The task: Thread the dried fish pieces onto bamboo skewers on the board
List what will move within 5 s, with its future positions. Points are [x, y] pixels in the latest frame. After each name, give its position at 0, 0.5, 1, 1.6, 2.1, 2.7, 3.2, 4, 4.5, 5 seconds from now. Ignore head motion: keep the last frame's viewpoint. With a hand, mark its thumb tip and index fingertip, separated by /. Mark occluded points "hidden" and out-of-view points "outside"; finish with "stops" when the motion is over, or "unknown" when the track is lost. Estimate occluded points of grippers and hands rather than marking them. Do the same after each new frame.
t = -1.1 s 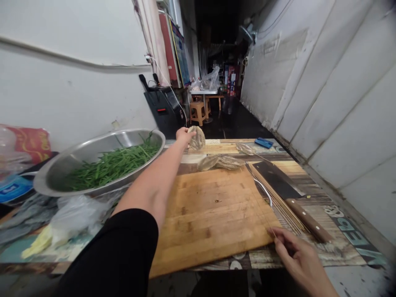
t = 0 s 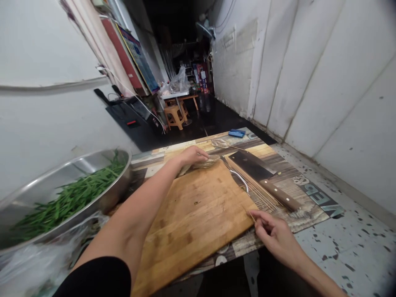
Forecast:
flat dried fish piece: [201, 162] [204, 161] [208, 161] [211, 163] [186, 141] [208, 167] [193, 165] [145, 166] stops
thin bamboo skewer: [253, 219] [256, 217] [238, 175] [222, 137] [216, 138] [237, 139] [216, 142] [194, 186] [196, 194] [197, 195]
left hand: [207, 160]/[209, 158] [207, 156]/[207, 158] [204, 165]/[207, 164] [203, 160]/[205, 160] [177, 143]/[175, 143] [191, 177]/[190, 172] [191, 170]/[191, 171] [152, 166]/[150, 170] [151, 166]/[148, 170] [152, 165]/[151, 167]

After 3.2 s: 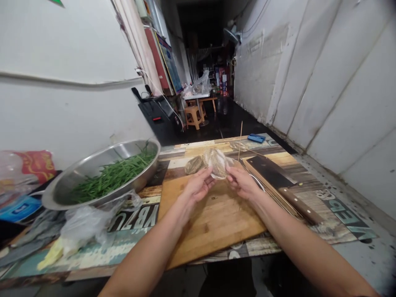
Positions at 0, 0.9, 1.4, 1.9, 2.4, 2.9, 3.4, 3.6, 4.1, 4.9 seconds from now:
flat dried fish piece: [216, 163] [174, 158] [172, 158] [174, 156] [173, 156] [174, 156] [192, 157] [194, 157] [195, 157] [203, 159]
thin bamboo skewer: [240, 144] [214, 182] [215, 190] [216, 191] [215, 190] [217, 190] [214, 187] [217, 187] [220, 188] [239, 213]
left hand: [213, 167]/[213, 168] [179, 159]/[177, 162] [177, 159]/[174, 162] [179, 158]/[177, 160] [178, 158]/[176, 159] [179, 158]/[177, 159] [195, 161]/[193, 161] [196, 162]/[194, 161] [196, 162]/[195, 161] [204, 165]/[203, 167]
right hand: [226, 167]/[231, 174] [217, 185]/[211, 179] [218, 192]/[210, 187] [219, 192]/[209, 189] [218, 192]/[209, 189] [218, 192]/[210, 188] [217, 192]/[211, 183] [218, 190]/[210, 184] [219, 190]/[210, 184] [219, 188]/[212, 188]

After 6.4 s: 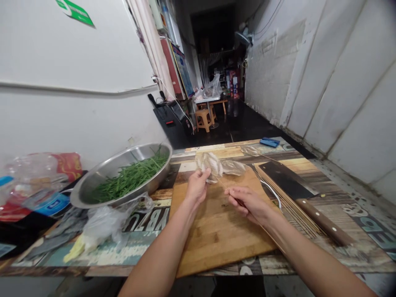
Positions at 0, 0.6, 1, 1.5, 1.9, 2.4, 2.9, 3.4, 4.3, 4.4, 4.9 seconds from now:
flat dried fish piece: [209, 166] [212, 169] [215, 170] [214, 169] [217, 171] [221, 174] stops
thin bamboo skewer: [255, 219] [235, 199] [262, 218] [248, 223] [249, 227] [252, 225] [252, 229] [247, 219] [254, 229] [254, 231] [255, 233]

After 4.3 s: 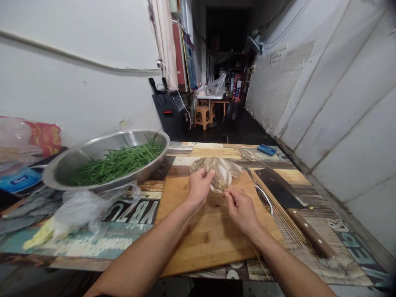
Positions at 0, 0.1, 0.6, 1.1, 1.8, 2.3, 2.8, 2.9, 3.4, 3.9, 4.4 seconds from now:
thin bamboo skewer: [247, 233] [248, 235] [249, 238] [247, 237] [241, 227] [241, 225] [242, 226] [240, 226] [251, 226] [234, 208] [246, 223]
right hand: [227, 194]/[223, 200] [227, 194]/[223, 199] [227, 191]/[225, 198] [225, 191]/[223, 197] [226, 194]/[223, 202] [230, 190]/[226, 198] [229, 190]/[226, 200] [227, 192]/[225, 202] [228, 188]/[224, 195] [233, 201]/[229, 200] [227, 191]/[224, 199]

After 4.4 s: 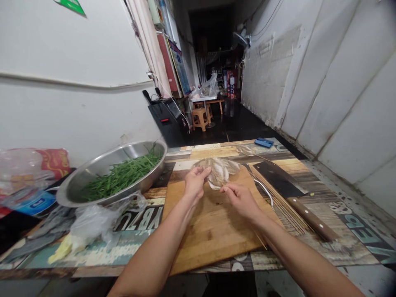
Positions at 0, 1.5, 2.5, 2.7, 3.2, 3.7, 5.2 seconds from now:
flat dried fish piece: [216, 174] [206, 175] [207, 175] [207, 174] [210, 174] [201, 172] [217, 174]
thin bamboo skewer: [244, 217] [225, 201] [227, 208] [227, 208] [234, 213] [220, 198] [225, 189]
left hand: [213, 168]/[206, 171] [200, 166]/[199, 166] [201, 168]/[202, 168] [201, 167]/[202, 167] [203, 168]/[203, 168] [197, 165]/[198, 167] [212, 168]/[221, 170]
right hand: [223, 189]/[221, 196] [222, 196]/[219, 201] [221, 196]/[218, 201] [221, 194]/[218, 200] [219, 188]/[218, 196] [218, 194]/[218, 204] [224, 188]/[219, 196]

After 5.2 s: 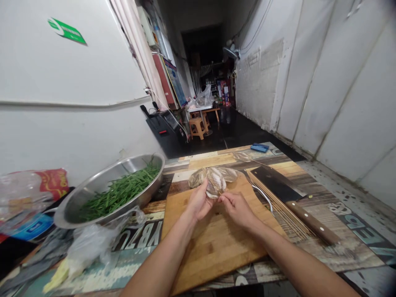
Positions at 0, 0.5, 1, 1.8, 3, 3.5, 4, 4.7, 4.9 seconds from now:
flat dried fish piece: [214, 183] [202, 209] [205, 210] [197, 212] [235, 172] [245, 155] stops
thin bamboo skewer: [223, 198] [210, 216] [212, 216] [219, 221] [247, 176] [258, 160] hidden hidden hidden
flat dried fish piece: [228, 174] [228, 174] [228, 174] [228, 174] [228, 174] [228, 174] [221, 173] [217, 208] [215, 207]
left hand: [209, 178]/[217, 179] [203, 225]/[202, 202] [207, 225]/[207, 205] [215, 241]/[215, 212] [184, 246]/[181, 221] unknown
right hand: [221, 197]/[218, 205] [213, 218]/[215, 222] [221, 221]/[217, 221] [232, 228]/[226, 225] [258, 186]/[253, 186] [258, 159]/[260, 160] [229, 181]/[228, 180] [238, 207]/[236, 205] [275, 202]/[279, 208]

